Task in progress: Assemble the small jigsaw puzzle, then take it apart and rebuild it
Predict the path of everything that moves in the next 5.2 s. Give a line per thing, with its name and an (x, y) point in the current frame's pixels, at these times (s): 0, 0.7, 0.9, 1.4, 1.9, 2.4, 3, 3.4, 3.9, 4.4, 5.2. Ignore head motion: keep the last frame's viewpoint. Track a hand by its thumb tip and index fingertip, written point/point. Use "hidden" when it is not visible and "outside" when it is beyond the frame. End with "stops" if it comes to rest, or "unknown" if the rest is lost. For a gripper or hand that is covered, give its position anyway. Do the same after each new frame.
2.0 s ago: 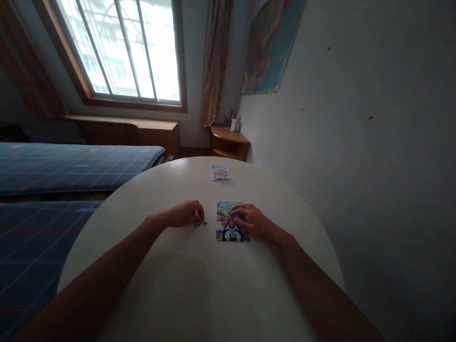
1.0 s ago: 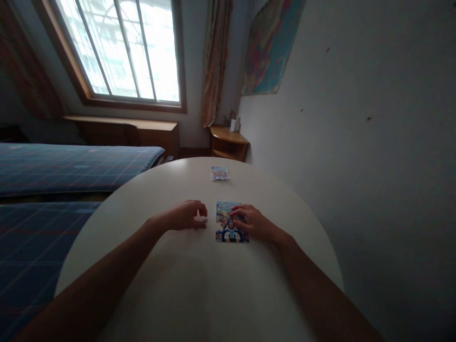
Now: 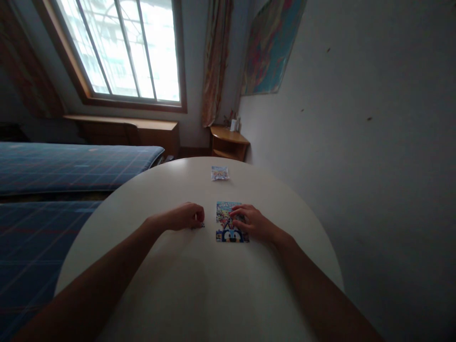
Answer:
single jigsaw piece: (202, 225) (213, 224) (216, 224) (218, 225) hidden hidden hidden hidden hidden hidden hidden
single jigsaw piece: hidden hidden hidden hidden hidden hidden hidden hidden (199, 224) (216, 218) (218, 213)
left hand: (201, 225)/(200, 224) (210, 225)/(211, 225) (215, 227)/(215, 227) (219, 227)/(219, 228) (217, 227)/(219, 228) (214, 226)/(218, 226) (192, 230)/(193, 225) (192, 231)/(193, 228) (198, 230)/(201, 225) (214, 217)/(212, 214) (221, 216)/(217, 206)
right hand: (233, 222)/(230, 217) (233, 222)/(230, 217) (233, 223)/(230, 217) (228, 225)/(227, 215) (219, 230)/(219, 215) (221, 229)/(220, 215) (222, 228)/(221, 214) (222, 227)/(220, 214) (221, 226)/(221, 215) stops

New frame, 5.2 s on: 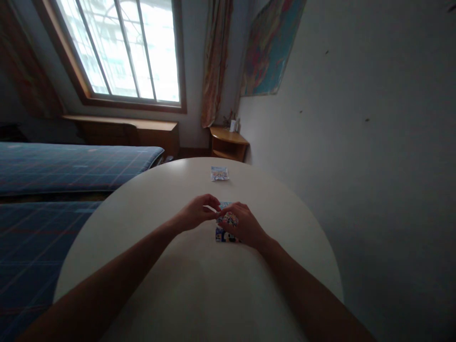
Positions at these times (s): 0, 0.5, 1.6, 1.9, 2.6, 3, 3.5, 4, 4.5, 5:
left hand: (220, 217)/(217, 207) (221, 216)/(217, 213) (217, 218)/(217, 218) (211, 216)/(212, 212) (217, 219)/(206, 203) (216, 220)/(206, 202) (217, 220)/(206, 202) (220, 221)/(208, 203) (219, 220)/(206, 202) (220, 221)/(214, 200)
right hand: (220, 223)/(221, 216) (221, 221)/(224, 213) (222, 222)/(223, 217) (221, 225)/(222, 221) (223, 227)/(222, 223) (223, 226)/(222, 223) (224, 223)/(222, 221) (229, 218)/(224, 213) (229, 219)/(224, 213) (222, 223)/(222, 208)

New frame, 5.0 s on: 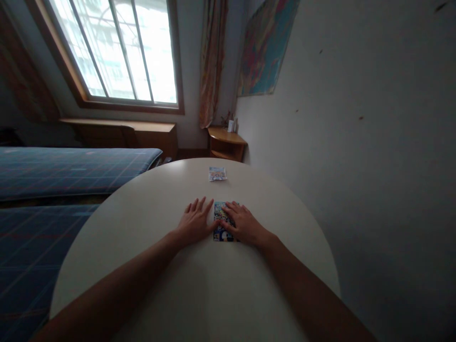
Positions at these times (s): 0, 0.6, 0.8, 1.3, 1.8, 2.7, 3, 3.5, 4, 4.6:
small cartoon jigsaw puzzle: (229, 221) (228, 222) (228, 222) (229, 221) (229, 220) (245, 195) (248, 187) (248, 182) (248, 177) (248, 177)
right hand: (220, 223)/(221, 208) (224, 219)/(225, 205) (226, 218)/(226, 205) (236, 213)/(233, 203) (229, 216)/(233, 202) (238, 207)/(233, 204) (233, 200)/(237, 191) unknown

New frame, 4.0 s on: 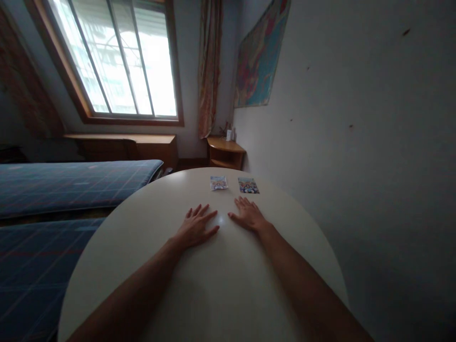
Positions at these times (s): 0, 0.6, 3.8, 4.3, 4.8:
small cartoon jigsaw puzzle: (249, 185) (249, 185) (217, 240) (222, 239) (215, 243)
left hand: (219, 228)/(217, 212) (220, 232)/(217, 213) outside (191, 250)/(197, 224) (204, 249)/(209, 221)

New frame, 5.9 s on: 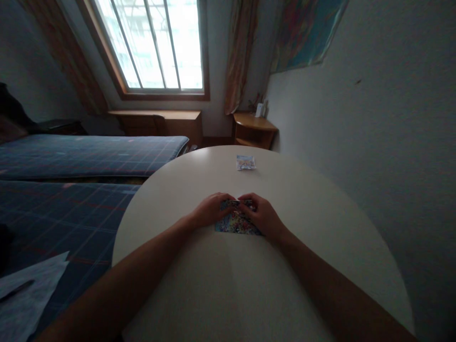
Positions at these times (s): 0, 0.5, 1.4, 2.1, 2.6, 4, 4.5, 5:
small cartoon jigsaw puzzle: (238, 219) (240, 218) (241, 210) (236, 207) (238, 208) (238, 207) (241, 208) (245, 211)
left hand: (234, 208)/(236, 202) (237, 207)/(237, 207) (233, 193)/(232, 193) (227, 181)/(224, 181) (240, 188)/(236, 189) (231, 216)/(235, 202) (234, 213)/(240, 207) (237, 210)/(240, 206)
right hand: (239, 205)/(238, 201) (243, 202)/(242, 198) (259, 194)/(260, 192) (252, 198)/(251, 193) (238, 204)/(238, 208) (244, 212)/(241, 201) (250, 205)/(243, 198) (255, 200)/(246, 193)

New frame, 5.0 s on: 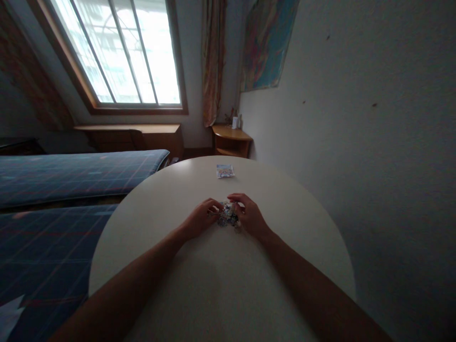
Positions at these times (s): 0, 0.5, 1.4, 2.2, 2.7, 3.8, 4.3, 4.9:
left hand: (220, 216)/(223, 211) (215, 206)/(215, 202) (215, 211)/(218, 211) (212, 203)/(213, 206) (209, 220)/(211, 209) (220, 217)/(221, 211) (221, 208)/(220, 209) (202, 230)/(204, 216)
right hand: (235, 205)/(227, 199) (215, 220)/(218, 206) (217, 220)/(223, 212) (220, 219)/(228, 214) (221, 217)/(229, 217) (227, 205)/(226, 202) (225, 208)/(222, 204) (228, 233)/(234, 204)

